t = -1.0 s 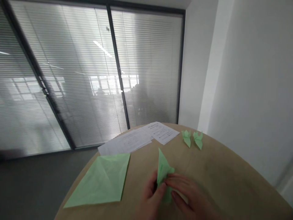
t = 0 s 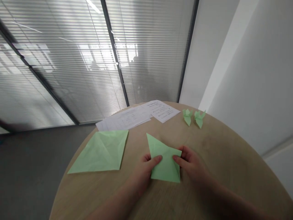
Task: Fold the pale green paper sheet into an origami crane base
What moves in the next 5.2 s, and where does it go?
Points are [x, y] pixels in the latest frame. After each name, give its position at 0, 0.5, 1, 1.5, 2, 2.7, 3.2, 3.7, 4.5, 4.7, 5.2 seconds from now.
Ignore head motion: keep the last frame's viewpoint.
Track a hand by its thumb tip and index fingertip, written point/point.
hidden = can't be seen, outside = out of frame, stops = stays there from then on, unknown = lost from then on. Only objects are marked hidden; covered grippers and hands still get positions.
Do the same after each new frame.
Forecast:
partly folded pale green paper: [164, 161] [165, 167] [166, 166] [162, 162] [162, 160] [161, 158] [159, 158] [156, 155] [161, 159] [164, 162] [164, 163]
left hand: [163, 156]/[163, 158] [168, 162]/[170, 163] [170, 163]/[169, 161] [164, 158]/[165, 159] [161, 155]/[164, 160] [165, 157]/[165, 161] [163, 156]/[164, 159] [161, 153]/[161, 154] [167, 159]/[167, 161] [170, 163]/[169, 166] [168, 161]/[168, 165]
right hand: [172, 155]/[177, 156] [171, 164]/[178, 166] [171, 163]/[175, 162] [171, 158]/[171, 167] [169, 163]/[164, 166] [167, 164]/[165, 169] [167, 171]/[163, 169] [167, 174]/[168, 176] [171, 159]/[169, 159] [171, 161]/[172, 165] [172, 158]/[172, 164]

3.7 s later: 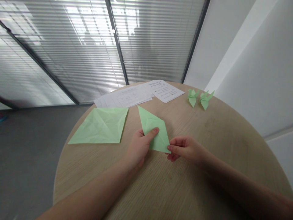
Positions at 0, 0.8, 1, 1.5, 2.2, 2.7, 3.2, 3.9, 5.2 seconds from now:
partly folded pale green paper: [155, 131] [160, 135] [163, 138] [163, 139] [160, 135] [157, 134] [155, 130] [152, 129] [171, 144]
left hand: [161, 128]/[161, 131] [167, 135]/[167, 138] [169, 138]/[168, 142] [167, 137]/[167, 141] [165, 135]/[164, 139] [163, 132]/[163, 135] [161, 129]/[161, 132] [158, 125]/[158, 126] [162, 143]/[167, 141]
right hand: [166, 148]/[166, 151] [172, 135]/[168, 136] [171, 137]/[172, 141] [173, 134]/[171, 141] [168, 140]/[170, 147] [167, 142]/[169, 148] [166, 147]/[165, 147] [170, 150]/[164, 128] [180, 150]/[173, 142]

